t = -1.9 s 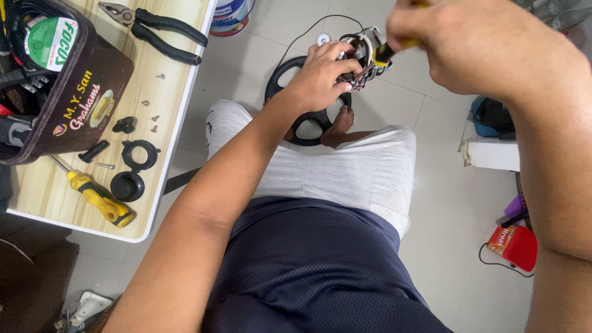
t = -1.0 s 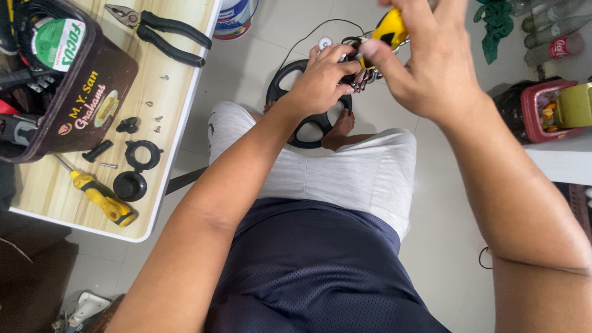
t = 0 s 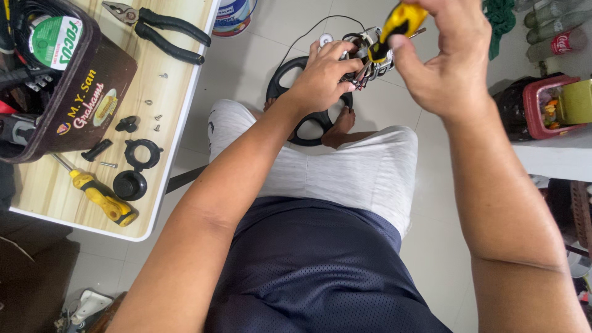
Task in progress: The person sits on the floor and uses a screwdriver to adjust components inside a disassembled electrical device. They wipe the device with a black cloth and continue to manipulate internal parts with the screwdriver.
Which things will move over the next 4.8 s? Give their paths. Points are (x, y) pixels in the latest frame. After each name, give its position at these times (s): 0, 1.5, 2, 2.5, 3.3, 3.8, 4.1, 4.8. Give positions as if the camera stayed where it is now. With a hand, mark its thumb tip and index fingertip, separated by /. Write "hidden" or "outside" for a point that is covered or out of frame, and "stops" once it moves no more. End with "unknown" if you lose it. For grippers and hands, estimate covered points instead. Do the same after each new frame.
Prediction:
yellow and black screwdriver: (392, 31) (401, 23) (405, 24) (414, 35) (447, 60) (443, 65) (442, 69) (410, 43)
left hand: (352, 89)/(358, 77) (351, 87)/(358, 80) (352, 86)/(358, 79) (355, 86)/(354, 81) (355, 83)/(359, 79) (358, 82)/(363, 72) (324, 74)/(325, 62) (156, 92)/(154, 95)
right hand: (391, 38)/(409, 1) (396, 31)/outside (402, 28)/(423, 5) (422, 40)/(445, 19) (462, 65)/(502, 46) (462, 69)/(497, 51) (462, 73)/(500, 58) (390, 72)/(383, 55)

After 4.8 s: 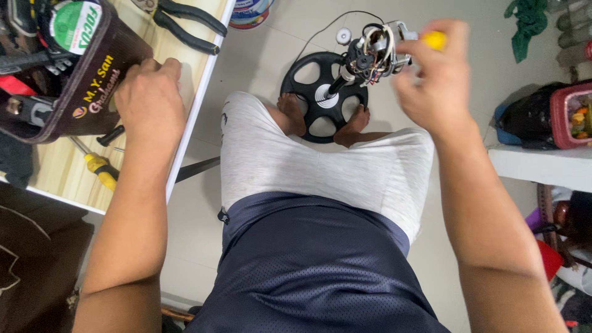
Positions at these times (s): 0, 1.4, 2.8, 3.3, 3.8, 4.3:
yellow and black screwdriver: (431, 42) (413, 71) (417, 91) (419, 92) (417, 87) (415, 88)
black cloth: (16, 162) (16, 162) (16, 162) (16, 162) (16, 162) outside
stand fan with exposed motor: (377, 51) (374, 51) (387, 56) (388, 57) (381, 52) (379, 54)
left hand: (173, 83)/(172, 86) (192, 83)/(186, 84) (358, 78)/(363, 53) (353, 75)/(365, 50) (211, 104)/(205, 104) outside
right hand: (408, 71)/(402, 53) (392, 50)/(392, 38) (412, 71)/(408, 56) (412, 78)/(406, 61) (403, 76)/(397, 60) (411, 69)/(405, 57)

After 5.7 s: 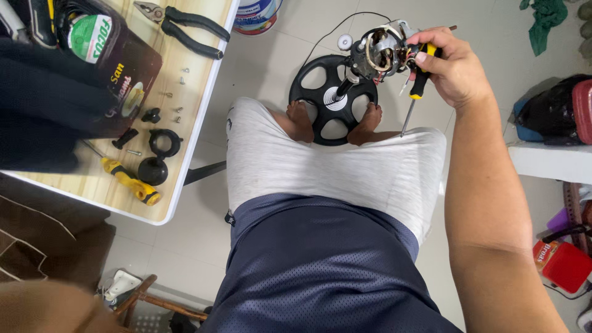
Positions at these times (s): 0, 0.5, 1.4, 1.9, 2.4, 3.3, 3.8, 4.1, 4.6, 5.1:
yellow and black screwdriver: (419, 83) (418, 86) (410, 87) (410, 88) (410, 92) (407, 93) (408, 86) (400, 89) (399, 97) (394, 97)
black cloth: (46, 106) (303, 90) (310, 106) (318, 86) (306, 84) (301, 89) (323, 63) (334, 64) (328, 72) (335, 60)
left hand: (23, 107)/(26, 112) (271, 68)/(264, 71) (287, 102)/(296, 98) (279, 131)/(300, 100) (269, 93)/(266, 88) (290, 99)/(293, 96) (334, 116)/(336, 100) (335, 99)/(343, 88) (328, 111)/(337, 94) (336, 93)/(340, 83)
right hand: (416, 57)/(411, 45) (413, 61)/(406, 50) (406, 72)/(400, 56) (406, 74)/(400, 57) (407, 79)/(402, 64) (404, 81)/(398, 68) (402, 74)/(398, 64) (400, 71)/(393, 62) stops

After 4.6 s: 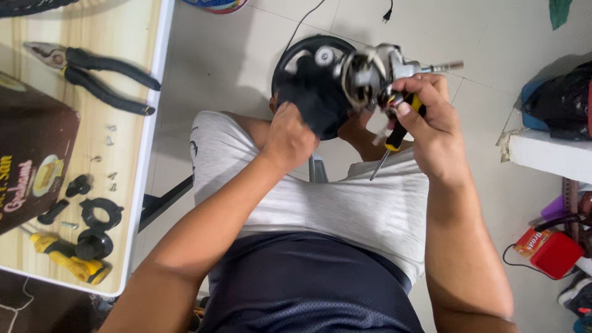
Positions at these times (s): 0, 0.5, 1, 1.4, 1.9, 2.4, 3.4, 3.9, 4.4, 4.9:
yellow and black screwdriver: (397, 135) (391, 133) (389, 135) (388, 134) (390, 133) (398, 127) (397, 125) (396, 122) (399, 124) (399, 126)
black cloth: (313, 97) (320, 86) (301, 91) (307, 92) (321, 73) (309, 106) (318, 87) (326, 76) (327, 88) (327, 56)
stand fan with exposed motor: (372, 76) (371, 72) (371, 70) (376, 70) (382, 64) (374, 67) (374, 69) (373, 66) (384, 63) (387, 54)
left hand: (316, 131)/(326, 112) (324, 114)/(328, 103) (286, 82)/(293, 76) (334, 115)/(332, 108) (338, 104)/(336, 103) (301, 68)/(307, 57) (359, 80)/(340, 73) (341, 74)/(338, 77) (356, 117)/(349, 109) (357, 95)/(348, 94)
right hand: (399, 104)/(395, 89) (397, 99)/(391, 84) (401, 94)/(397, 82) (400, 91)/(396, 82) (400, 89)/(396, 83) (416, 79)/(407, 76) (407, 83)/(404, 76) (405, 85)/(404, 77) (405, 90)/(409, 79) (406, 87)/(404, 86)

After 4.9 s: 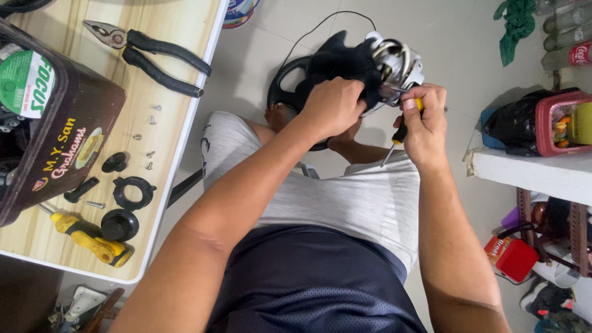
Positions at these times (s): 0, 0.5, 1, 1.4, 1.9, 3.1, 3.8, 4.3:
yellow and black screwdriver: (401, 131) (418, 111) (412, 113) (414, 111) (414, 109) (414, 107) (410, 107) (407, 105)
black cloth: (338, 67) (328, 90) (306, 89) (330, 57) (346, 69) (327, 87) (318, 99) (308, 102)
stand fan with exposed motor: (392, 68) (382, 77) (379, 81) (385, 80) (390, 82) (380, 80) stops
left hand: (363, 103)/(354, 102) (364, 109)/(358, 114) (319, 93)/(320, 86) (357, 104)/(355, 86) (358, 117)/(362, 104) (326, 90)/(315, 63) (349, 118)/(367, 87) (345, 113)/(354, 84)
right hand: (408, 97)/(406, 97) (396, 106)/(409, 84) (384, 107)/(399, 92) (388, 107)/(402, 92) (389, 103)/(401, 92) (393, 99)/(405, 93) (391, 99)/(404, 93) (388, 98)/(400, 90)

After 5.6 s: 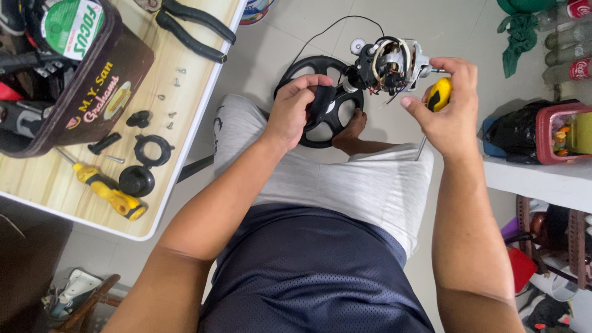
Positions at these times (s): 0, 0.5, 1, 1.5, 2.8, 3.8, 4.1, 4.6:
yellow and black screwdriver: (437, 100) (423, 110) (433, 84) (425, 82) (421, 89) (425, 85) (423, 85) (420, 87)
black cloth: (320, 104) (329, 108) (350, 77) (347, 75) (364, 75) (375, 83) (378, 84) (370, 82)
stand fan with exposed motor: (390, 65) (391, 60) (400, 57) (395, 59) (399, 61) (400, 72) stops
left hand: (313, 97)/(330, 82) (330, 102)/(339, 84) (348, 65)/(340, 69) (357, 85)/(356, 62) (363, 87)/(371, 71) (368, 88)/(373, 73) (377, 90)/(378, 76) (380, 76)/(376, 68)
right hand: (403, 100)/(430, 70) (405, 102)/(419, 82) (407, 85)/(431, 48) (409, 86)/(417, 49) (407, 91)/(413, 55) (414, 91)/(409, 60) (416, 91)/(408, 59) (410, 93)/(408, 60)

